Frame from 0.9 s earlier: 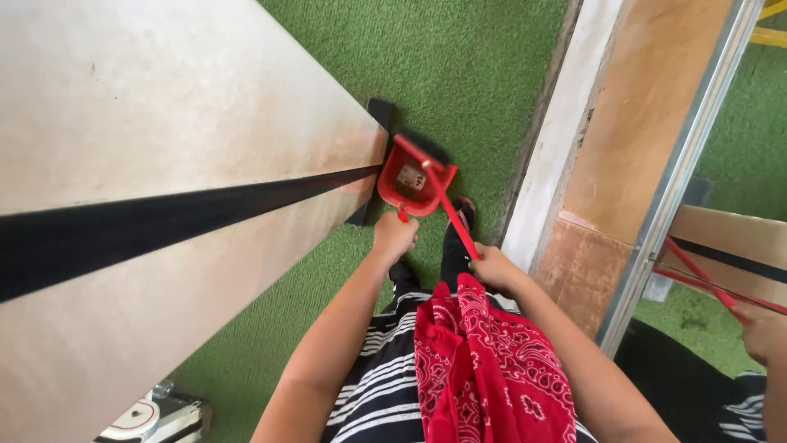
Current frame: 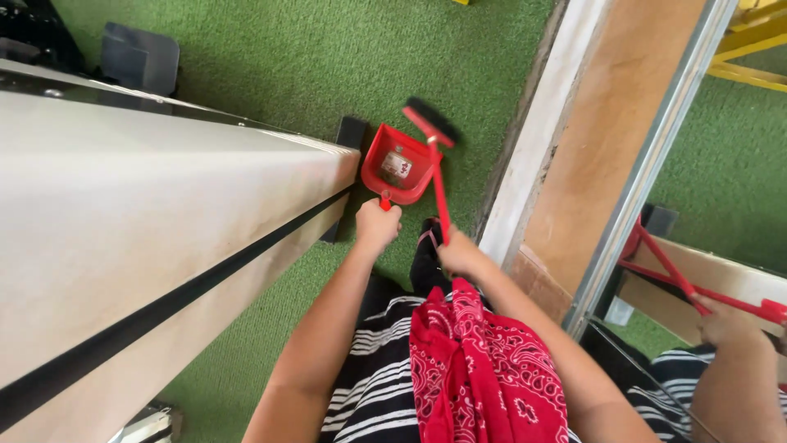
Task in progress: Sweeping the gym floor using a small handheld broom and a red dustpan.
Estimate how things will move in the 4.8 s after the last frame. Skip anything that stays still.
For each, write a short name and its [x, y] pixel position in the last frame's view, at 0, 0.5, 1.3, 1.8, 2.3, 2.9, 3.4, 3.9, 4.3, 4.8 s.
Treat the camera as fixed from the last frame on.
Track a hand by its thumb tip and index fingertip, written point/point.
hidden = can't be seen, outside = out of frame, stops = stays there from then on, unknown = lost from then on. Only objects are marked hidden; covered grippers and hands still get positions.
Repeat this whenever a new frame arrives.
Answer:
red dustpan: [398, 166] [394, 139] [400, 65] [402, 58] [393, 47] [368, 23] [343, 7] outside outside outside
small red broom with black bristles: [439, 182] [437, 139] [527, 37] [463, 49] [442, 46] outside [408, 33] outside outside outside
left hand: [396, 209]/[394, 215] [382, 178]/[382, 181] [394, 113]/[391, 117] [399, 99]/[397, 104] [388, 82]/[389, 91] [359, 53]/[361, 64] [338, 28]/[337, 42] [272, 2]/[268, 9] [275, 0]/[262, 9] outside
right hand: [442, 244]/[439, 229] [472, 167]/[480, 173] [520, 81]/[524, 80] [508, 83]/[499, 81] [471, 99]/[461, 98] [510, 19]/[497, 15] [449, 71]/[438, 66] outside [395, 16]/[387, 18] outside

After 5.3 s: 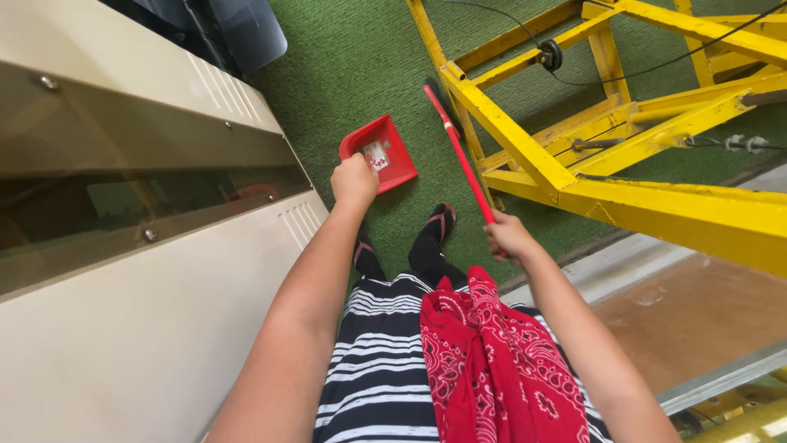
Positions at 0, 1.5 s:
small red broom with black bristles: [470, 176] [444, 183]

